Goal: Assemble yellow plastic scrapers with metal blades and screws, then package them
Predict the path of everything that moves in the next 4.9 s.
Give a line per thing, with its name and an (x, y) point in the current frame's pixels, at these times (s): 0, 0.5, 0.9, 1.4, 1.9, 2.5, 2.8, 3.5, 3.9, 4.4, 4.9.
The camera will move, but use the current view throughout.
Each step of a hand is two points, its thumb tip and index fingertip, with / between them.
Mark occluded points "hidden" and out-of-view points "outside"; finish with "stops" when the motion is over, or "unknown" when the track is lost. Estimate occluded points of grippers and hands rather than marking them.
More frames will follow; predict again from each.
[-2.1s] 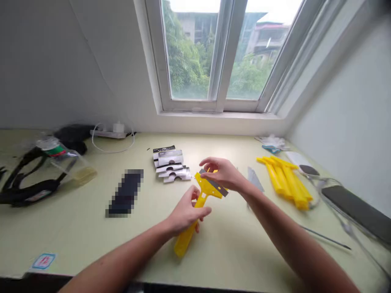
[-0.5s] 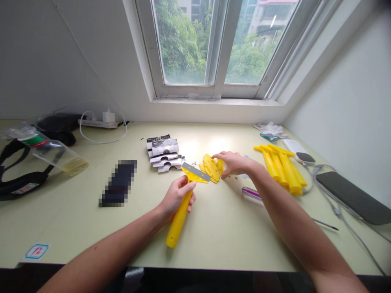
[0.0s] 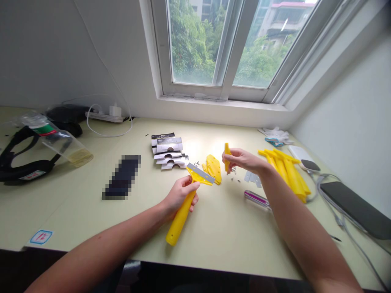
yellow plastic scraper handle: (184, 208) (184, 209) (184, 210) (183, 213) (180, 216) (176, 211) (176, 209) (177, 210) (178, 210) (178, 211) (177, 215)
metal scraper blade: (201, 173) (201, 174) (201, 174) (203, 177) (205, 180) (195, 172) (195, 171) (196, 172) (197, 172) (198, 175) (199, 180)
yellow plastic clamp plate: (227, 158) (209, 159) (211, 168) (202, 178) (199, 180) (193, 176) (193, 175) (194, 177) (195, 177) (196, 179) (195, 182)
left hand: (202, 182)/(200, 184) (202, 183)/(201, 184) (202, 184)/(201, 185) (203, 182)/(201, 185) (200, 178)/(198, 184) (196, 176)/(191, 183) (195, 176)/(191, 182) (197, 177)/(194, 183) (198, 179)/(195, 183) (200, 180)/(198, 184) (200, 182)/(197, 186)
right hand: (224, 156)/(224, 162) (212, 159)/(205, 158) (210, 168)/(206, 165) (202, 174)/(203, 175) (198, 176)/(202, 179) (202, 162)/(199, 164) (198, 166)/(198, 168) (199, 167)/(199, 169) (199, 170)/(200, 172) (198, 166)/(200, 168) (191, 174)/(192, 172)

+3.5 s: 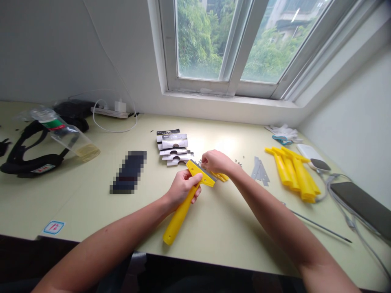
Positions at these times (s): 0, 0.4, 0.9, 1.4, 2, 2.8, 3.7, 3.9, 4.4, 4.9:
yellow plastic scraper handle: (184, 206) (185, 206) (185, 207) (184, 211) (185, 202) (180, 193) (187, 203) stops
metal scraper blade: (203, 169) (204, 169) (205, 172) (207, 177) (211, 172) (198, 154) (207, 164) (207, 165) (206, 165) (203, 168)
yellow plastic clamp plate: (201, 174) (202, 174) (203, 176) (203, 179) (207, 174) (196, 160) (205, 170) (206, 170) (205, 171) (202, 172)
screwdriver with clear purple handle: (295, 212) (295, 212) (295, 212) (295, 212) (295, 212) (295, 212) (295, 212) (295, 212) (295, 212) (289, 222)
small metal screw: hidden hidden hidden hidden hidden (240, 169) (216, 176) (215, 177) (212, 174) (208, 174)
left hand: (204, 174)/(200, 179) (205, 176)/(202, 180) (207, 177)/(205, 181) (208, 179)/(204, 183) (208, 178)/(202, 166) (198, 172)/(200, 162) (210, 184)/(213, 175) (210, 184)/(212, 175) (208, 180)/(207, 173) (205, 180)/(201, 173)
right hand: (205, 164)/(205, 166) (205, 167)/(206, 169) (205, 163)/(207, 165) (198, 171)/(199, 169) (205, 171)/(207, 172) (244, 171)/(240, 172) (218, 179)/(216, 177) (217, 178)/(217, 178) (228, 175)/(225, 169) (260, 194)/(264, 197)

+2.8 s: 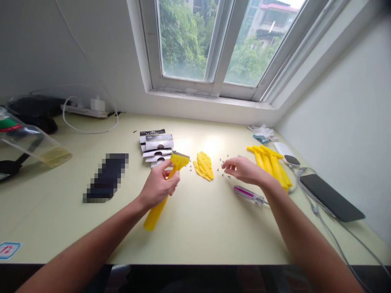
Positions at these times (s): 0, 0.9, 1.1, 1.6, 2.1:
yellow plastic scraper handle: (162, 195) (169, 206) stops
metal scraper blade: (181, 155) (189, 164) (190, 165) (189, 165) (186, 168)
yellow plastic clamp plate: (180, 160) (188, 170) (189, 170) (188, 171) (185, 172)
screwdriver with clear purple handle: (266, 201) (266, 201) (266, 201) (266, 201) (265, 213)
small metal screw: (223, 167) (199, 175) (198, 176) (195, 174) (191, 174)
left hand: (181, 172)/(183, 163) (192, 184)/(196, 174) (193, 184)/(196, 175) (190, 180)/(191, 172) (188, 180)/(185, 173)
right hand: (226, 168)/(223, 170) (201, 178)/(199, 176) (200, 178)/(200, 177) (210, 173)/(208, 168) (240, 190)/(244, 192)

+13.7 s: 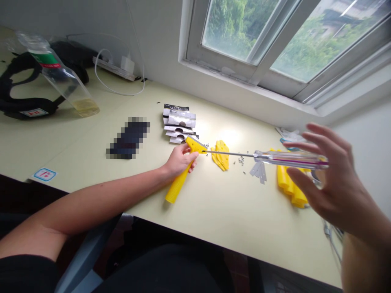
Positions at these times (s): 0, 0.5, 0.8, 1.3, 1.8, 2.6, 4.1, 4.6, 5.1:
yellow plastic scraper handle: (183, 173) (183, 175) (184, 168) (187, 157) (189, 169) (188, 170) (193, 165) (194, 170) (196, 171)
metal scraper blade: (198, 142) (202, 144) (200, 136) (203, 122) (208, 139) (206, 137) (216, 140) stops
yellow plastic clamp plate: (196, 146) (200, 149) (197, 141) (200, 128) (205, 143) (203, 143) (213, 144) (215, 146) (215, 146)
screwdriver with clear purple handle: (263, 156) (267, 159) (272, 168) (222, 184) (219, 182) stops
small metal screw: hidden hidden hidden hidden hidden hidden (236, 162) (226, 149) (217, 149)
left hand: (201, 154)/(199, 151) (205, 157)/(203, 153) (203, 151)/(200, 147) (197, 137)/(196, 127) (206, 151)/(197, 139) (205, 147)/(197, 140) (209, 154)/(209, 143) (209, 156)/(210, 144) (211, 158)/(212, 148)
right hand: (287, 170)/(304, 138) (288, 170)/(310, 148) (305, 182)/(324, 172) (248, 204)/(250, 196) (212, 158)/(210, 158) (215, 154)/(214, 156) (240, 166)/(236, 163) (230, 152)/(226, 152) (220, 151)/(216, 150)

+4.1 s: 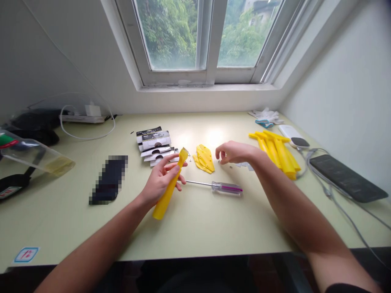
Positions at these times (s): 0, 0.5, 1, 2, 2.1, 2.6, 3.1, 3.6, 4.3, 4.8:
metal scraper blade: (185, 151) (188, 151) (186, 152) (183, 150) (183, 150) (179, 148) (179, 150) (181, 151) (179, 149) (172, 146)
yellow plastic clamp plate: (183, 155) (186, 157) (186, 158) (184, 156) (183, 155) (178, 153) (178, 154) (180, 155) (178, 154) (172, 151)
screwdriver with clear purple handle: (212, 186) (212, 186) (212, 186) (212, 186) (212, 186) (225, 190) (246, 167) (244, 166) (232, 158) (224, 153)
small metal screw: (219, 160) (197, 156) (187, 160) (185, 157) (184, 158) (178, 154) (178, 156) (180, 155) (178, 154) (173, 151)
left hand: (181, 167)/(181, 156) (181, 169)/(183, 156) (183, 171)/(185, 160) (181, 170)/(182, 157) (180, 169)/(181, 155) (173, 164)/(173, 153) (174, 166)/(175, 154) (176, 167)/(178, 154) (174, 165)/(175, 154) (172, 161)/(169, 152)
right hand: (224, 163)/(219, 161) (201, 157)/(198, 158) (189, 161)/(187, 161) (188, 156)/(186, 157) (193, 156)/(189, 154) (251, 202)/(243, 192) (274, 174)/(269, 166) (269, 172)/(266, 167) unknown

